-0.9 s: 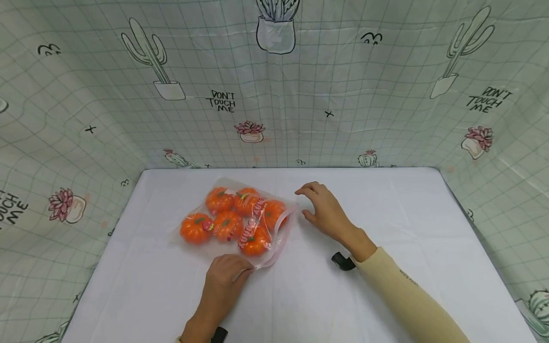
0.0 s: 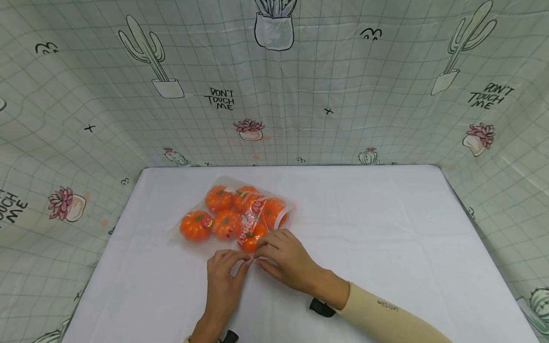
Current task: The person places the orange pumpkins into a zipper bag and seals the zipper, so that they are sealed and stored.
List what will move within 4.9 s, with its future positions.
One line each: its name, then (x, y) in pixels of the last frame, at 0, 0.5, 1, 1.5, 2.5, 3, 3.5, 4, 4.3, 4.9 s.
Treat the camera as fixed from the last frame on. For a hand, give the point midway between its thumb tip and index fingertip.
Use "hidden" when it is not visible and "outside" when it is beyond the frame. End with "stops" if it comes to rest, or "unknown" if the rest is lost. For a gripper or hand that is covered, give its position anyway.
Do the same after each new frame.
clear zipper bag of orange pumpkins: (235, 218) (234, 216) (233, 210) (233, 210) (233, 212) (236, 211) (238, 210) (242, 210) stops
left hand: (255, 258) (254, 256) (254, 238) (251, 234) (251, 233) (248, 234) (246, 234) (244, 236) (244, 236) (250, 232)
right hand: (258, 257) (256, 252) (253, 236) (252, 228) (257, 226) (263, 221) (268, 216) (276, 209) (278, 207) (280, 207)

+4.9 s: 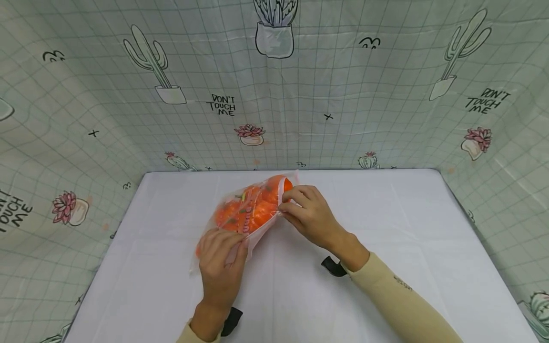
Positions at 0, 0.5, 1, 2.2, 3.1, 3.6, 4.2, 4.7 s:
left hand: (250, 237) (253, 239) (251, 241) (245, 243) (248, 248) (244, 249) stops
right hand: (281, 211) (284, 209) (285, 206) (283, 217) (285, 215) (287, 209) (293, 203) (294, 203)

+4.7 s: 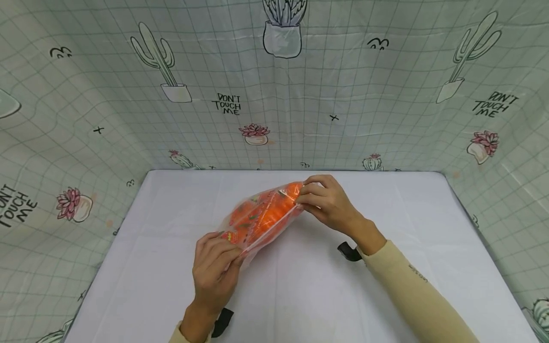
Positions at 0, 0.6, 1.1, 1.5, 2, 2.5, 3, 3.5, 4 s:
clear zipper bag of orange pumpkins: (259, 219) (263, 218) (265, 219) (267, 222) (270, 223) (271, 222) (271, 221) (272, 224) (273, 228)
left hand: (247, 252) (259, 250) (258, 251) (250, 253) (245, 255) (246, 257) (253, 260) (269, 264) (294, 271)
right hand: (298, 204) (301, 202) (302, 204) (309, 197) (321, 190) (321, 188) (323, 189) (327, 192) (329, 196)

